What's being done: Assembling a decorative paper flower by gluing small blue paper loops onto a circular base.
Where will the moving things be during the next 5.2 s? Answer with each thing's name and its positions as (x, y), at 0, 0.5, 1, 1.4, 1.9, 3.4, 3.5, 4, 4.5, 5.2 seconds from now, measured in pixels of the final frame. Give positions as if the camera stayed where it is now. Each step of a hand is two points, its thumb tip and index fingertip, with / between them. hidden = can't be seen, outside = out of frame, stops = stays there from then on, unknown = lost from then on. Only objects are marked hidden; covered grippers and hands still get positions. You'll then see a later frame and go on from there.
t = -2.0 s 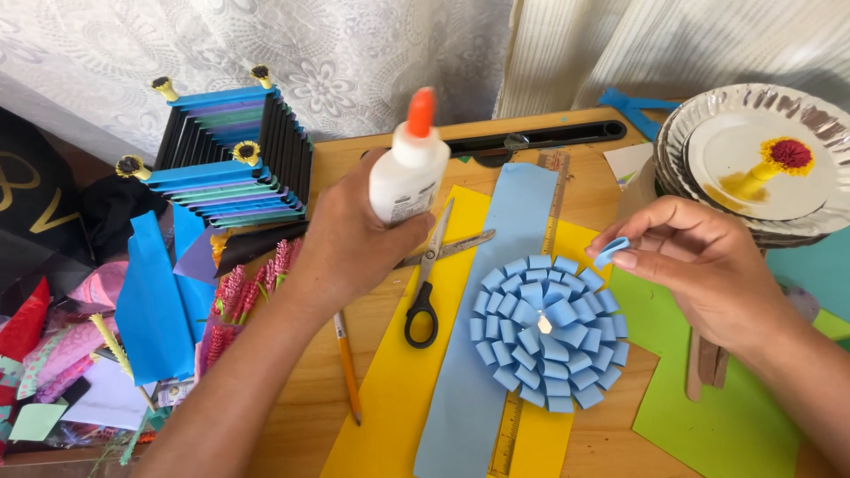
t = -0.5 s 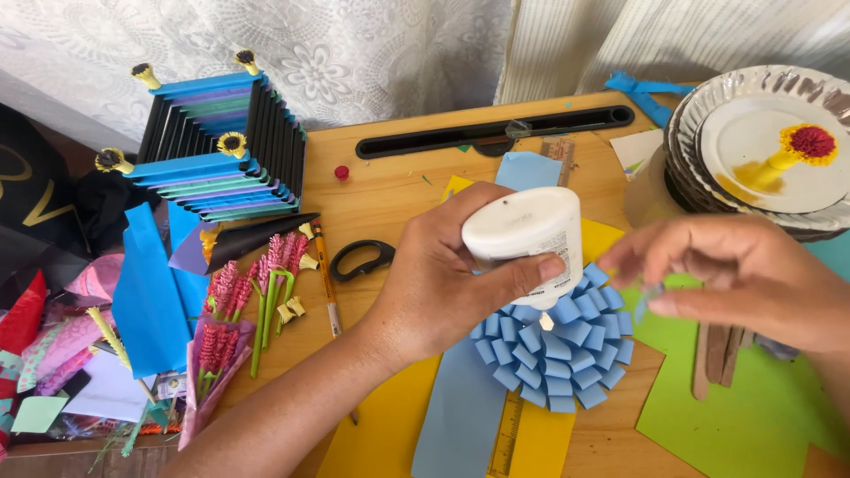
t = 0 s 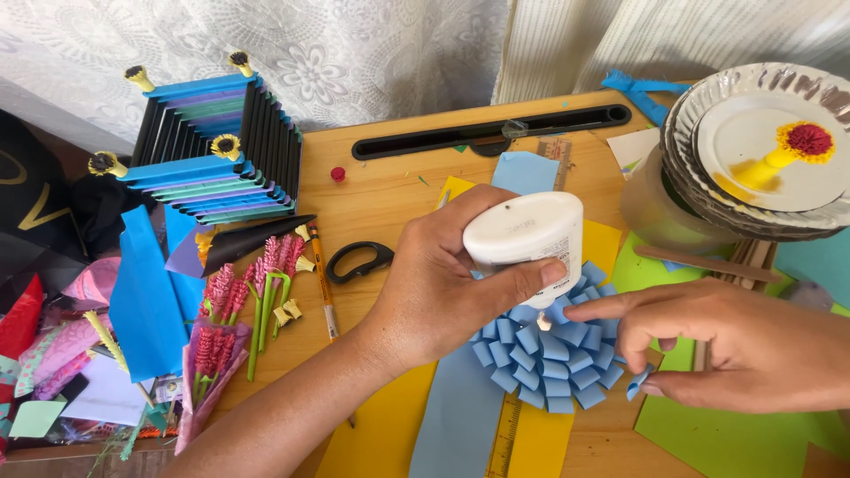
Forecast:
white glue bottle with orange tip: (529, 252) (533, 252) (535, 253) (533, 253) (451, 204) (378, 170) stops
small blue paper loop: (639, 384) (628, 376) (625, 371) (623, 369) (623, 355) (568, 298) (557, 302) (546, 294) (543, 294) (538, 290)
left hand: (561, 273)/(542, 232) (567, 277)/(552, 234) (568, 277)/(550, 236) (569, 276)/(550, 235) (482, 214)/(448, 139) (467, 250)/(452, 220) (478, 256)/(475, 258) (506, 333)/(509, 324) (525, 345)/(526, 322) (535, 353)/(530, 320)
right hand: (643, 381)/(656, 382) (631, 380)/(647, 376) (625, 375)/(640, 374) (625, 372)/(636, 370) (630, 355)/(634, 350) (580, 297)/(579, 284) (567, 300)/(564, 289) (548, 293)/(545, 284) (548, 294)/(545, 284) (584, 321)/(564, 297)

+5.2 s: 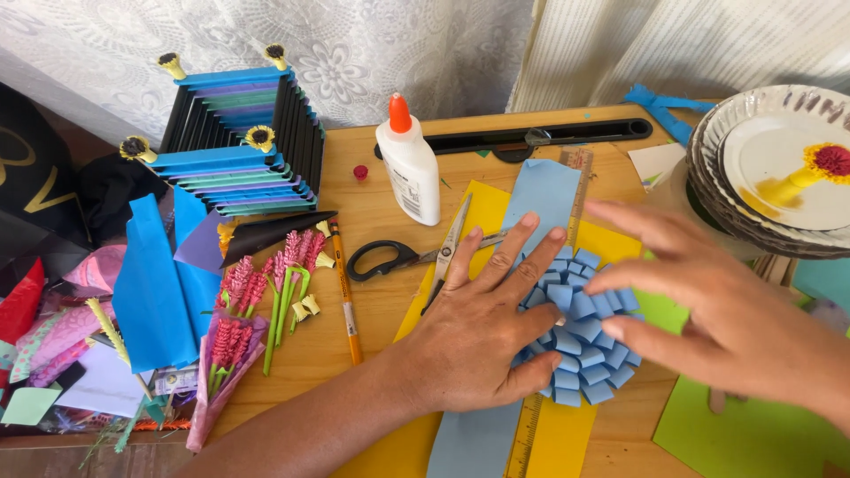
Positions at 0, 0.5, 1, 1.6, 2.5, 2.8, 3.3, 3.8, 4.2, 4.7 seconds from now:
left hand: (556, 358)/(550, 326) (557, 361)/(546, 331) (540, 330)/(559, 295) (539, 334)/(555, 303) (556, 362)/(536, 340) (565, 372)/(539, 342) (569, 361)/(542, 331) (580, 381)/(548, 342) (524, 341)/(532, 266) (521, 389)/(541, 250)
right hand: (608, 328)/(587, 304) (577, 402)/(566, 323) (573, 409)/(566, 330) (576, 424)/(564, 343) (577, 423)/(558, 342) (578, 422)/(555, 337) (581, 425)/(559, 340) (581, 424)/(567, 349) (613, 332)/(591, 264) (618, 295)/(603, 217)

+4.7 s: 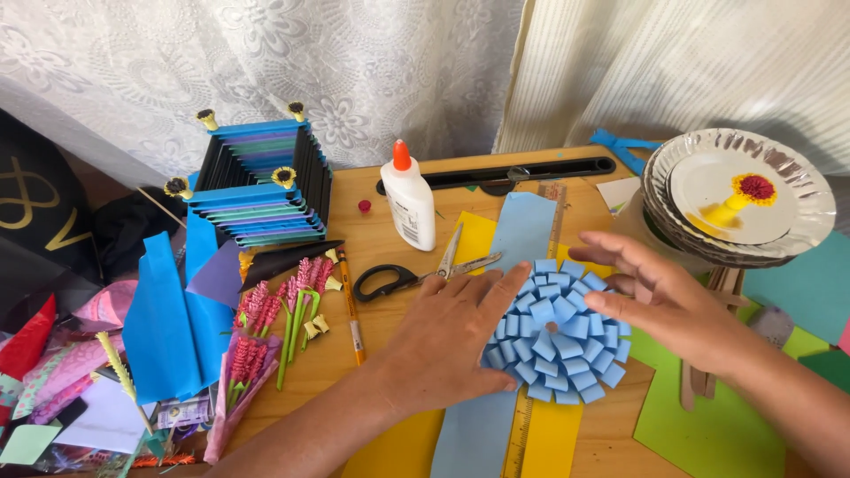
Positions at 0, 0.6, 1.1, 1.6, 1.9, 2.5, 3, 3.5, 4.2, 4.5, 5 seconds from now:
blue paper flower: (554, 331) (562, 279) (628, 108) (614, 129) (614, 132) (620, 135) (616, 137) (640, 120) (643, 107) (619, 116) (620, 116)
left hand: (515, 390)/(526, 264) (536, 329)/(496, 192) (592, 121)/outside (577, 128)/outside (588, 141)/outside (575, 154)/outside (576, 157)/outside (608, 156)/outside (613, 169)/(548, 21) (597, 175)/(559, 50) (592, 173)/(558, 45)
right hand: (593, 300)/(577, 237) (578, 274)/(586, 217) (625, 123)/outside (594, 144)/outside (608, 145)/outside (610, 158)/outside (606, 160)/outside (617, 132)/outside (632, 114)/outside (620, 117)/outside (620, 117)/outside

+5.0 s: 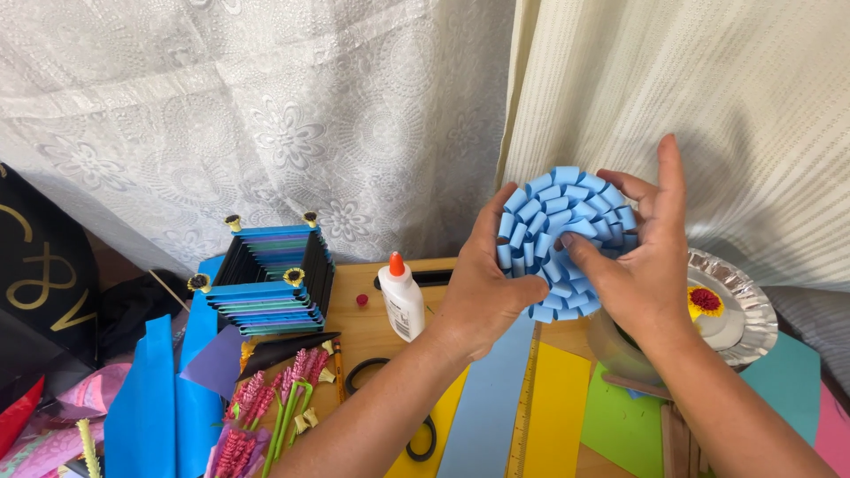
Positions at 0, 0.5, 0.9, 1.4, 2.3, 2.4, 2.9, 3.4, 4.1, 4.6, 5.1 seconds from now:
blue paper flower: (563, 244) (564, 245) (549, 235) (549, 223) (491, 398) (491, 398) (491, 398) (491, 398) (495, 407) (533, 298) (560, 249)
left hand: (546, 288)/(516, 186) (544, 289)/(516, 185) (531, 268)/(496, 188) (523, 254)/(473, 165) (501, 238)/(510, 206) (511, 241)/(517, 213) (522, 249)/(529, 228) (526, 254)/(531, 231) (529, 253)/(534, 235) (546, 259)/(521, 185) (517, 250)/(486, 170)
right hand: (569, 241)/(670, 141) (568, 240)/(669, 143) (673, 187)/(643, 156) (651, 197)/(552, 183) (547, 233)/(502, 241) (528, 263)/(498, 257) (487, 326)/(493, 317) (498, 373)/(528, 341) (498, 379)/(482, 346) (554, 274)/(542, 210) (598, 225)/(608, 173)

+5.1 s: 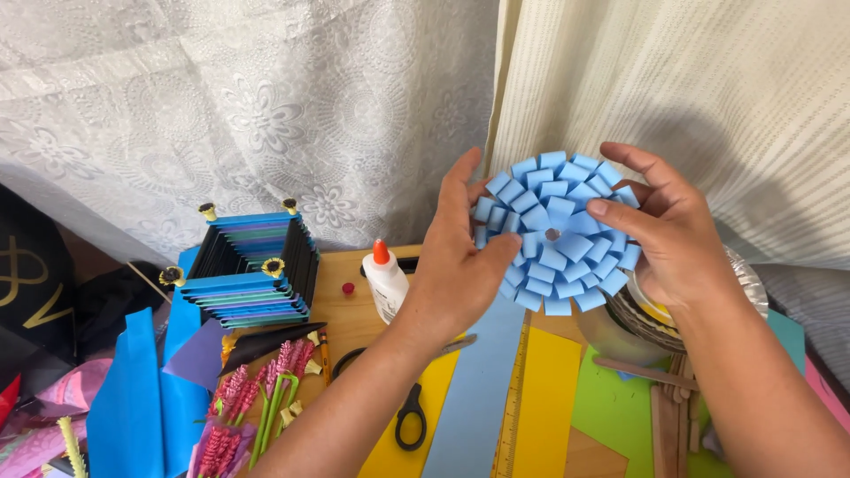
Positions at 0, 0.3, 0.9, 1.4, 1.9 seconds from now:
blue paper flower: (555, 234) (555, 233) (549, 237) (545, 240) (533, 230)
left hand: (509, 236)/(475, 151) (508, 239)/(483, 167) (522, 242)/(485, 169) (501, 236)/(471, 175) (494, 217)/(464, 151)
right hand: (593, 207)/(604, 151) (592, 212)/(608, 151) (559, 238)/(595, 150) (612, 178)/(556, 194) (640, 192)/(520, 187)

